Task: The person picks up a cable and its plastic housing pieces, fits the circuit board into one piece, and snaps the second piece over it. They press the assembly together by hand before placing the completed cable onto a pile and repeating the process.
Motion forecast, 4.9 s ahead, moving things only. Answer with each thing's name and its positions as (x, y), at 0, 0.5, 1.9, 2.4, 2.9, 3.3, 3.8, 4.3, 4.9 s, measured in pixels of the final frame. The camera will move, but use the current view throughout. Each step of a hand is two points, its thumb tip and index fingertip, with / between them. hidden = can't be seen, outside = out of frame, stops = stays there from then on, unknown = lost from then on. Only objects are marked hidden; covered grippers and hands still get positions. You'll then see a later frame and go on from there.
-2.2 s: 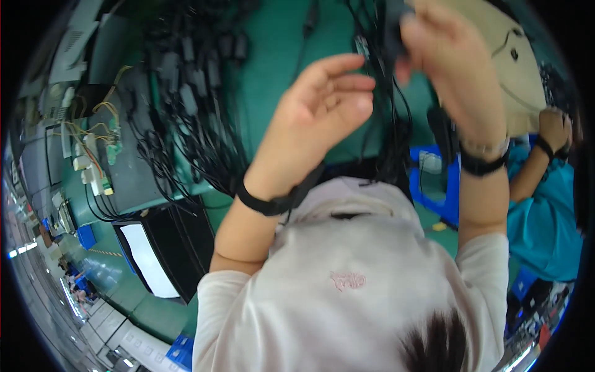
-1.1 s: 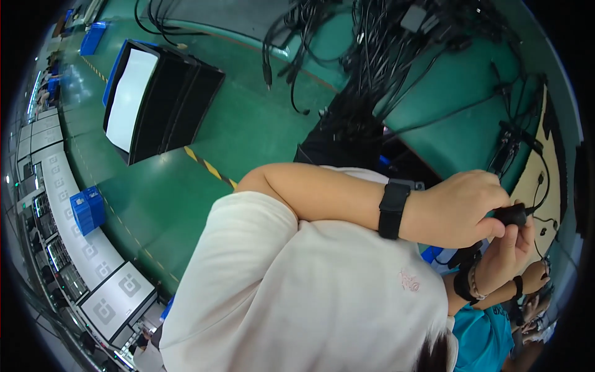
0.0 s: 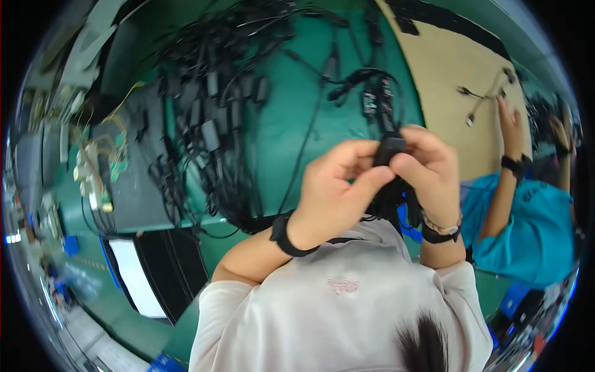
black cable with inline module: (389, 153) (388, 155) (400, 168) (399, 170) (382, 141) (386, 156) (366, 133) (371, 147) (218, 176)
left hand: (390, 172)/(388, 153) (386, 174)/(383, 157) (387, 181)/(389, 163) (386, 180)/(386, 165) (379, 152)/(375, 138) (385, 172)/(378, 158) (368, 143)/(366, 130) (371, 163)/(369, 148) (184, 193)/(234, 153)
right hand: (399, 159)/(398, 134) (395, 164)/(390, 138) (423, 170)/(401, 147) (423, 177)/(402, 157) (403, 147)/(384, 122) (399, 156)/(394, 137) (383, 164)/(384, 132) (382, 168)/(392, 153) (454, 167)/(439, 117)

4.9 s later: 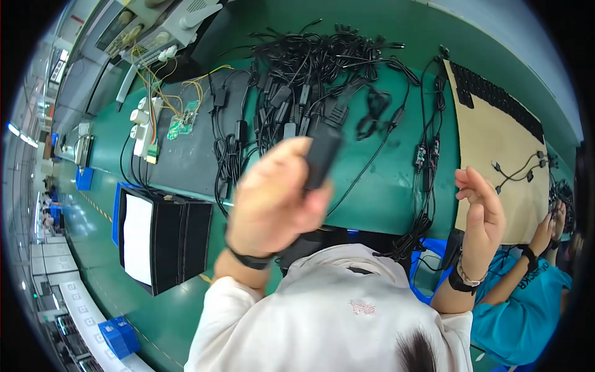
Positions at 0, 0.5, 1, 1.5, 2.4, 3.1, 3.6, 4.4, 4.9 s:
black cable with inline module: (322, 153) (253, 10) (314, 58) stops
black cable with inline module: (435, 152) (435, 152) (435, 152) (435, 152) (437, 149) (485, 215) (425, 192) (410, 173) (413, 164)
black plastic housing cover: (470, 100) (470, 100) (470, 100) (470, 100) (470, 100) (470, 100) (470, 100) (479, 102) (446, 173)
left hand: (291, 155)/(329, 146) (237, 19)/(248, 18) (288, 72)/(287, 61) (371, 222)/(377, 199) (363, 223)/(362, 197) (353, 233)/(388, 207) (416, 180)/(433, 183) (401, 165)/(414, 157) (402, 158)/(417, 148)
right hand: (474, 206)/(470, 170) (483, 206)/(481, 180) (510, 203)/(507, 184) (514, 113)/(511, 103) (439, 127)/(449, 133) (496, 156)/(477, 145) (473, 132)/(465, 133) (482, 109)/(487, 113) (451, 184)/(452, 182)

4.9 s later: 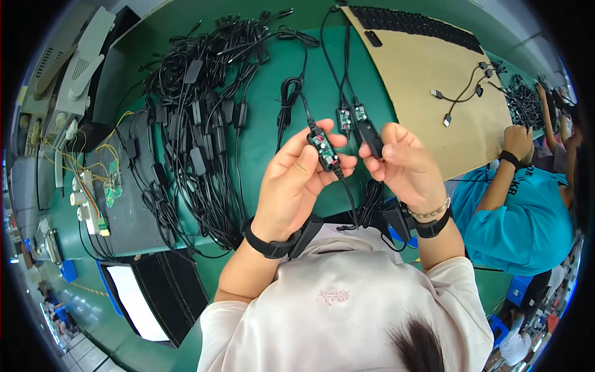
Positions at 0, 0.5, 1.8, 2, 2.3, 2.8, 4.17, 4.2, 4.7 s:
black cable with inline module: (324, 149) (334, 166) (355, 169) (365, 178) (386, 201) (387, 205) (357, 169) stops
black plastic housing cover: (370, 139) (383, 147) (395, 153) (398, 149) (389, 136) (389, 123) (362, 168) (363, 168) (365, 173)
left hand: (308, 146)/(328, 123) (317, 161)/(338, 135) (346, 166)/(360, 144) (359, 176)/(373, 156) (383, 204)/(398, 181) (388, 206)/(402, 184) (352, 173)/(354, 148) (351, 173)/(354, 148) (353, 178)/(357, 151)
right hand: (383, 146)/(384, 143) (383, 158)/(377, 125) (415, 154)/(391, 135) (417, 151)/(395, 133) (408, 131)/(380, 128) (411, 115)/(381, 112) (360, 186)/(367, 160) (360, 186)/(367, 160) (363, 193)/(372, 164)

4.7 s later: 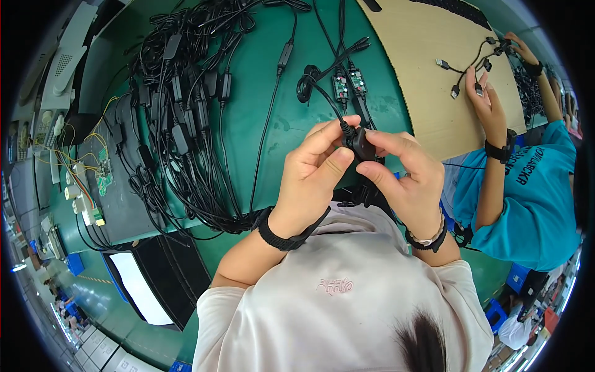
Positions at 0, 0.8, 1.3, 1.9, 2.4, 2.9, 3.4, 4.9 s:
black cable with inline module: (356, 144) (359, 149) (359, 149) (347, 139) (339, 134) (357, 157) (361, 167) (349, 155)
black plastic housing cover: (363, 144) (366, 149) (363, 149) (350, 138) (341, 133) (357, 157) (361, 166) (349, 155)
left hand: (350, 150)/(354, 120) (353, 158)/(356, 122) (355, 158)/(355, 123) (339, 131)/(344, 117) (339, 134)/(345, 115) (356, 169)/(352, 137) (357, 174)/(359, 149) (351, 172)/(330, 186)
right hand: (362, 167)/(372, 134) (361, 174)/(374, 140) (358, 173)/(370, 143) (358, 172)/(354, 126) (355, 166)/(344, 127) (367, 161)/(362, 130) (367, 169)/(374, 158) (378, 165)/(350, 152)

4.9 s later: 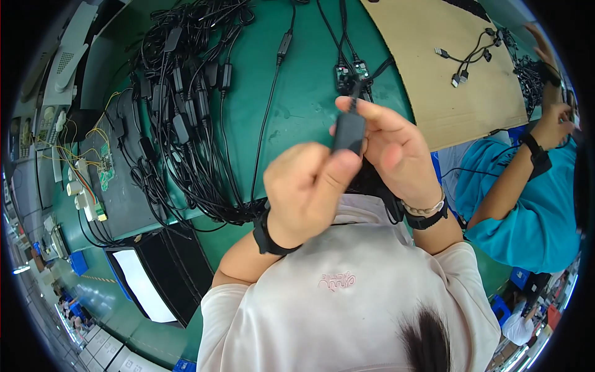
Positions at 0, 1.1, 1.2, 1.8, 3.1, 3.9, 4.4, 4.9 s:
black cable with inline module: (349, 136) (336, 155) (334, 150) (176, 57) (180, 40) stops
black cable with inline module: (361, 72) (361, 72) (361, 72) (361, 72) (361, 72) (360, 70) (318, 109) (299, 108)
black plastic housing cover: (349, 136) (336, 155) (334, 150) (176, 57) (180, 40) stops
black plastic housing cover: hidden hidden hidden hidden hidden outside outside (348, 20)
left hand: (351, 154)/(331, 169) (305, 192)/(331, 188) (299, 204)/(328, 189) (198, 215)/(187, 188) (318, 207)/(321, 184) (362, 121)/(351, 91) (335, 128)/(340, 101) (302, 108)/(315, 88)
right hand: (378, 144)/(350, 134) (381, 60)/(347, 65) (372, 44)/(338, 51) (172, 20)/(184, 14) (357, 9)/(379, 14) outside/(351, 14) outside (359, 22)/(367, 35)

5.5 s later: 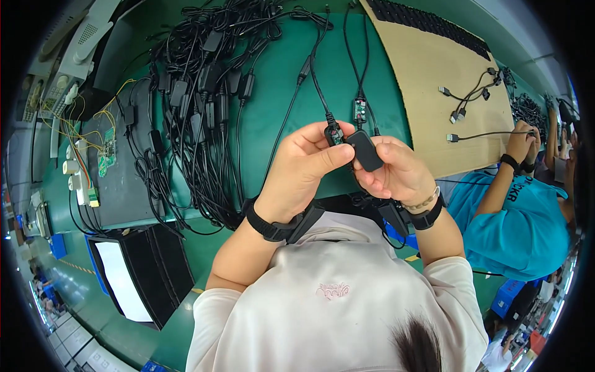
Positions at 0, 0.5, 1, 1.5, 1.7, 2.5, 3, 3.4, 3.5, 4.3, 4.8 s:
black cable with inline module: (336, 137) (327, 132) (339, 139) (344, 139) (344, 140) (346, 138) (342, 138) (344, 148) (345, 150) (357, 150) (354, 161)
black plastic housing cover: (364, 151) (354, 143) (376, 140) (352, 139) (350, 140) (347, 137) (342, 138) (344, 148) (346, 150) (360, 149) (358, 161)
left hand: (350, 147)/(352, 128) (346, 142)/(341, 124) (355, 159)/(351, 128) (354, 160)/(349, 116) (353, 159)/(348, 112) (347, 136)/(354, 129) (342, 127)/(348, 129) (344, 140)/(345, 134) (346, 142)/(345, 135) (357, 158)/(355, 136) (359, 168)/(353, 150)
right hand: (382, 140)/(360, 164) (362, 160)/(366, 133) (373, 160)/(373, 127) (356, 162)/(355, 131) (354, 164)/(354, 130) (350, 159)/(359, 139) (350, 139)/(350, 143) (353, 149)/(356, 154) (353, 153)/(360, 154) (363, 168)/(368, 146) (366, 171)/(373, 163)

